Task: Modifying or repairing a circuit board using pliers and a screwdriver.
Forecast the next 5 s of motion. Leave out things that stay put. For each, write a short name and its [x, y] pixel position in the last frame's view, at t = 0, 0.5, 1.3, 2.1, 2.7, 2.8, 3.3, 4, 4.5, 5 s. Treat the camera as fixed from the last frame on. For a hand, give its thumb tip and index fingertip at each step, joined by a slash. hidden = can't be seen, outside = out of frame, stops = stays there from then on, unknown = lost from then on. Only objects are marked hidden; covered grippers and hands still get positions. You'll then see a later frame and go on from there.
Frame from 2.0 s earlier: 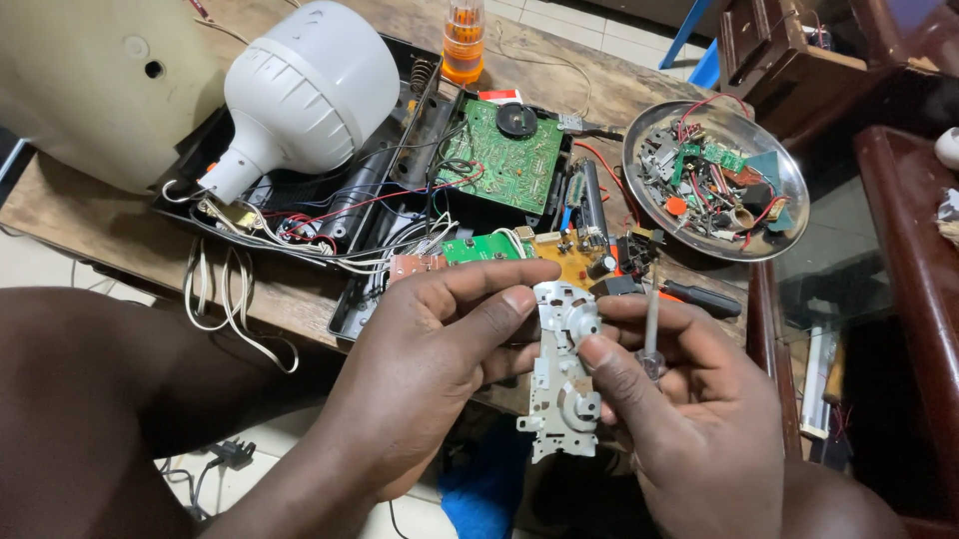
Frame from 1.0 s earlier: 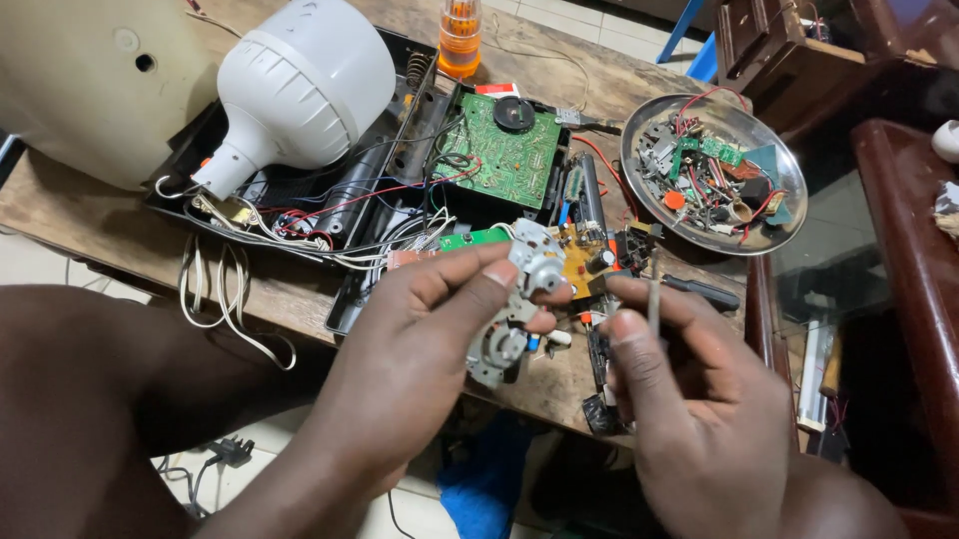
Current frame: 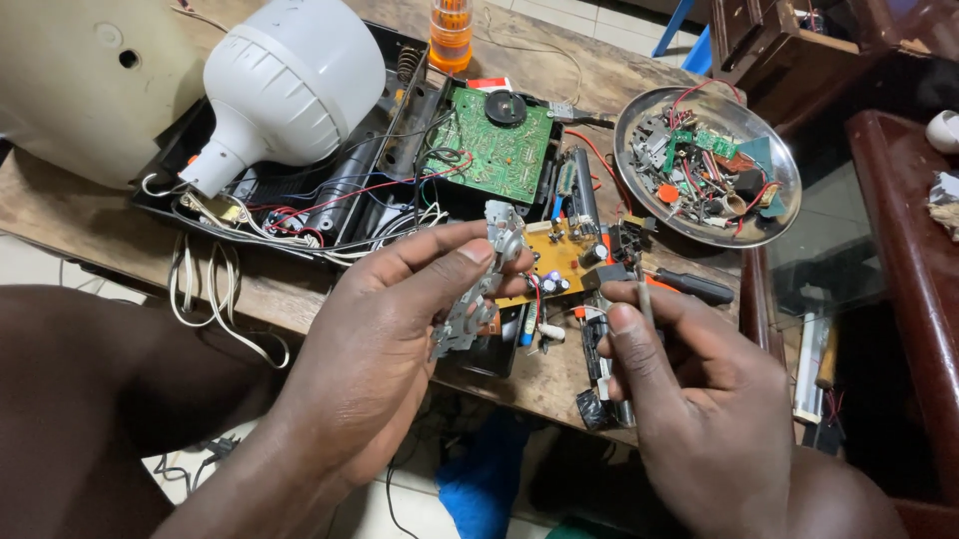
grey metal mechanism plate: [479, 284] [497, 299] [532, 292] [532, 304] [512, 340] [512, 340] [481, 303] stops
clear-handled screwdriver: [647, 311] [590, 304] [552, 304] [532, 311] [598, 302] [598, 303] [671, 297] [736, 341] [731, 327] [734, 329]
left hand: [486, 245]/[511, 229] [507, 265]/[523, 222] [526, 279]/[567, 229] [526, 286]/[562, 235] [512, 276]/[547, 253] [511, 275]/[544, 252] [479, 246]/[505, 227] [482, 245]/[502, 219] [486, 252]/[506, 223] [478, 244]/[500, 209]
right hand: [621, 315]/[610, 285] [590, 321]/[581, 269] [566, 329]/[556, 276] [559, 324]/[556, 274] [599, 317]/[602, 271] [597, 316]/[601, 273] [665, 313]/[669, 274] [756, 361]/[735, 329] [729, 331]/[709, 311] [719, 364]/[724, 388]

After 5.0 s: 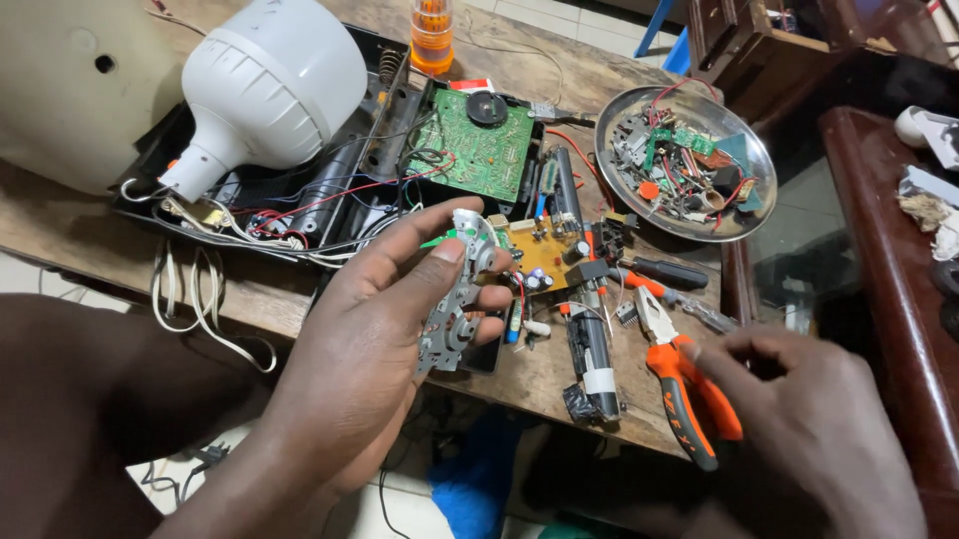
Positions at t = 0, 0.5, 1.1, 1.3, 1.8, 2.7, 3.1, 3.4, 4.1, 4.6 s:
grey metal mechanism plate: [457, 296] [455, 295] [435, 311] [417, 304] [414, 273] [422, 242] [411, 236] [403, 238] [422, 253] [403, 245]
orange-handled pliers: [673, 359] [688, 351] [606, 337] [494, 372] [435, 378] [457, 395] [477, 381] [461, 380] [480, 388] [461, 410]
left hand: [456, 240]/[479, 205] [461, 248]/[484, 192] [460, 250]/[467, 189] [435, 227]/[456, 189] [431, 227]/[451, 216] [448, 234]/[478, 232] [438, 236]/[464, 236] [435, 236]/[461, 245] [448, 267]/[480, 237] [420, 260]/[456, 260]
right hand: [698, 354]/[704, 377] [678, 378]/[708, 407] [618, 385]/[599, 437] [521, 415]/[481, 438] [504, 408]/[413, 436] [579, 424]/[559, 461] [538, 407]/[454, 502] [536, 408]/[543, 459] [530, 386]/[478, 501] [544, 398]/[523, 514]

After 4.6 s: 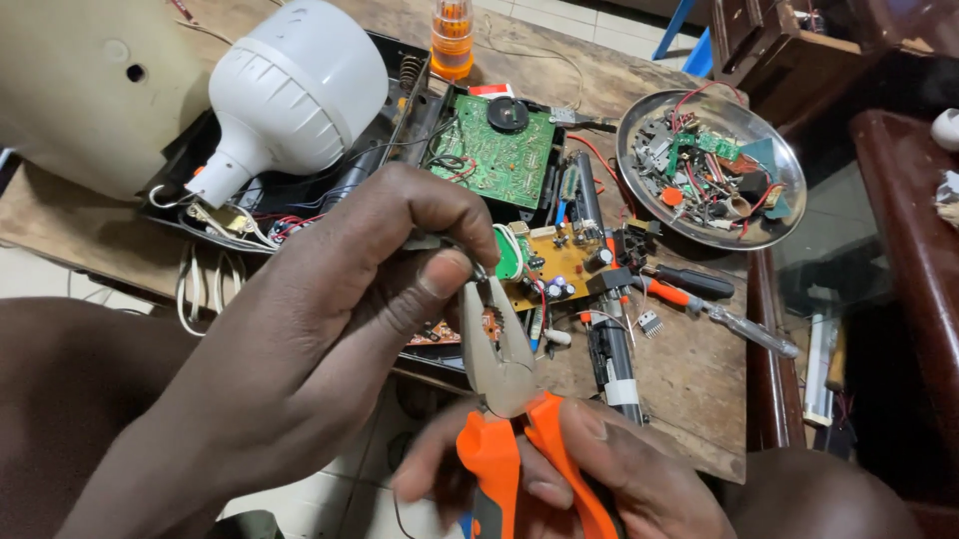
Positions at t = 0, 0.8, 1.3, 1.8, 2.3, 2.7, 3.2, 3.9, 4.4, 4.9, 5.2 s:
grey metal mechanism plate: [435, 247] [443, 252] [444, 249] [455, 323] [463, 322] [466, 321] [460, 277] [476, 275] [481, 294] [468, 264] [479, 284]
orange-handled pliers: [512, 419] [513, 418] [514, 416] [558, 438] [547, 422] [546, 418] [522, 396] [536, 374] [544, 384] [519, 380] [555, 377]
left hand: [452, 262]/[486, 263] [463, 267]/[501, 263] [461, 265]/[495, 254] [488, 343]/[543, 259] [491, 310]/[534, 275] [498, 306]/[528, 286] [477, 268]/[494, 252] [492, 265]/[503, 246] [503, 269]/[518, 260] [482, 252]/[493, 237] [503, 259]/[506, 269]
right hand: [574, 405]/[551, 523] [563, 404]/[566, 489] [556, 409]/[560, 486] [601, 425]/[481, 431] [602, 402]/[482, 394] [613, 419]/[484, 379] [566, 394]/[543, 479] [586, 353]/[552, 460] [585, 365]/[576, 466] [573, 369]/[549, 459] [604, 375]/[490, 365]

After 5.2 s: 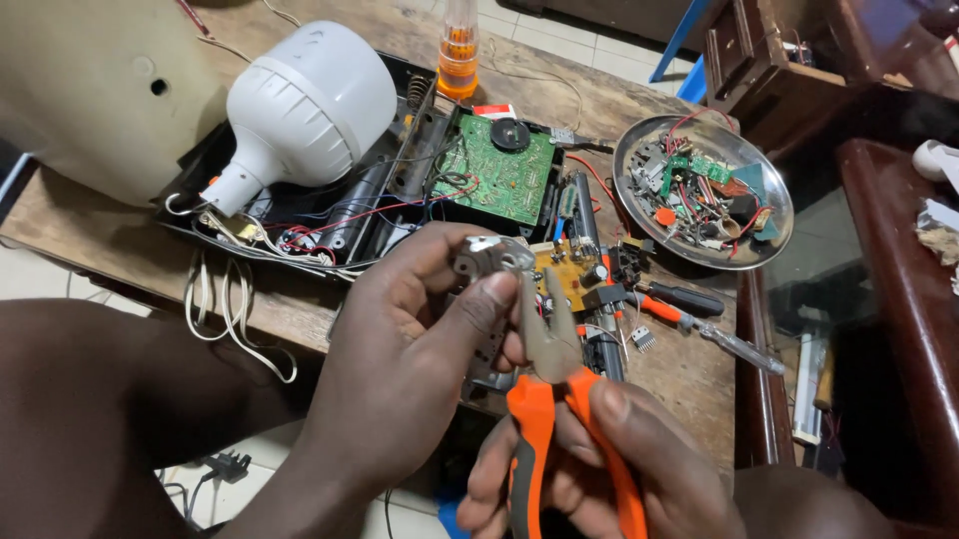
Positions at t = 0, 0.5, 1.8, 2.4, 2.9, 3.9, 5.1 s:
grey metal mechanism plate: [489, 299] [479, 310] [456, 289] [446, 292] [457, 260] [596, 303] [356, 236]
orange-handled pliers: [557, 389] [587, 368] [543, 386] [526, 396] [561, 352] [684, 334] [499, 376]
left hand: [511, 277]/[513, 286] [496, 287]/[531, 264] [450, 296]/[409, 306] [441, 288]/[443, 272] [474, 256]/[493, 238] [565, 317]/[570, 263] [363, 199]/[370, 176]
right hand: [604, 388]/[496, 376] [550, 367]/[571, 331] [502, 385]/[531, 361] [485, 399]/[488, 418] [528, 389]/[514, 369] [596, 390]/[634, 420] [469, 398]/[476, 380]

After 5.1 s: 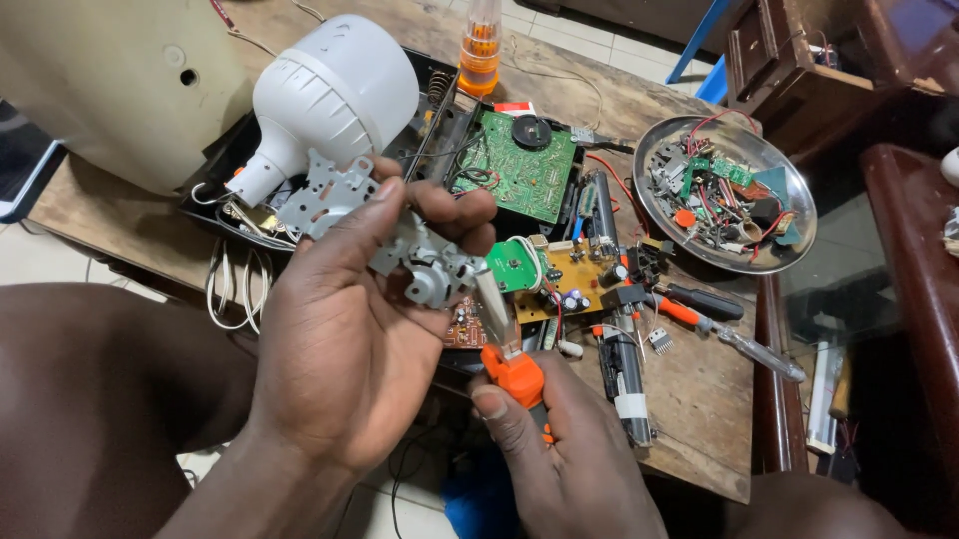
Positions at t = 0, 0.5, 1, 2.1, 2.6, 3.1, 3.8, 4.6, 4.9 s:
grey metal mechanism plate: [382, 229] [385, 230] [363, 234] [441, 328] [488, 289] [504, 258] [515, 281] [461, 313] [484, 312]
orange-handled pliers: [515, 374] [518, 382] [510, 405] [587, 377] [637, 348] [612, 366] [574, 384] [515, 425] [509, 419]
left hand: [390, 192]/[397, 170] [401, 186]/[429, 168] [286, 111]/[364, 93] [555, 293]/[585, 249] [517, 292]/[569, 258] [530, 268]/[515, 202] [535, 258]/[555, 243] [506, 261]/[469, 310] [495, 251]/[448, 317]
right hand: [485, 396]/[492, 378] [480, 396]/[491, 393] [440, 407]/[482, 425] [556, 356]/[578, 378] [632, 379]/[669, 310] [570, 363]/[577, 331] [533, 391]/[523, 355] [457, 439]/[479, 448] [448, 433]/[466, 454]

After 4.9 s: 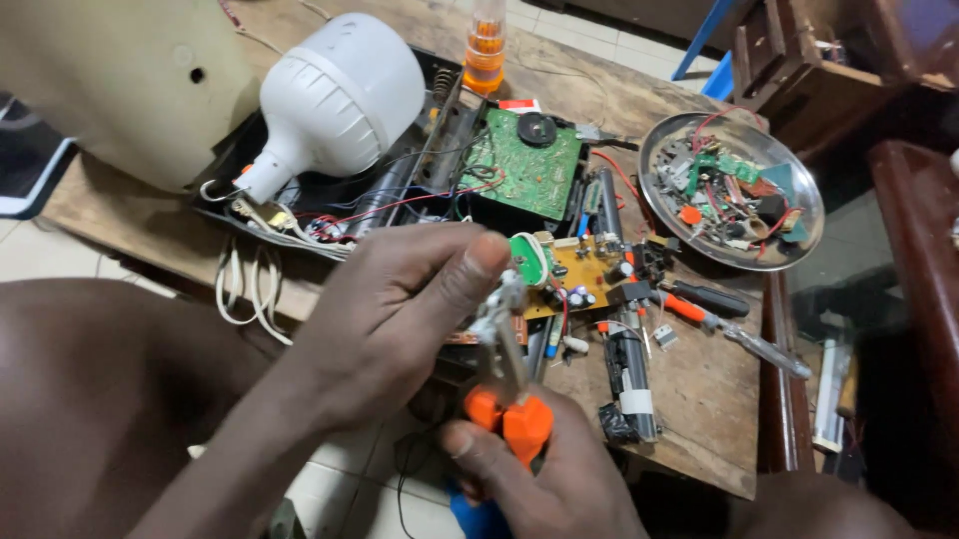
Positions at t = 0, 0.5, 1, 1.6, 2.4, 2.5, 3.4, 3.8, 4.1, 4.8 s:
grey metal mechanism plate: [489, 307] [524, 299] [503, 287] [461, 273] [444, 377] [464, 368] [459, 310] [491, 388] [456, 332] [495, 307]
orange-handled pliers: [512, 415] [529, 407] [563, 413] [590, 383] [536, 450] [549, 438] [591, 398] [598, 457] [574, 424] [621, 389]
left hand: [500, 247]/[452, 313] [528, 240]/[484, 315] [532, 304]/[510, 292] [539, 270]/[457, 252] [507, 221]/[442, 343] [502, 202]/[469, 342] [497, 207]/[469, 272] [540, 267]/[548, 335] [492, 191]/[507, 259] [514, 219]/[508, 249]
right hand: [452, 428]/[471, 450] [469, 419]/[480, 450] [485, 409]/[551, 452] [562, 373]/[598, 390] [484, 457]/[500, 422] [478, 424]/[519, 433] [559, 382]/[593, 407] [567, 454]/[580, 453] [577, 453]/[560, 415] [576, 373]/[625, 407]

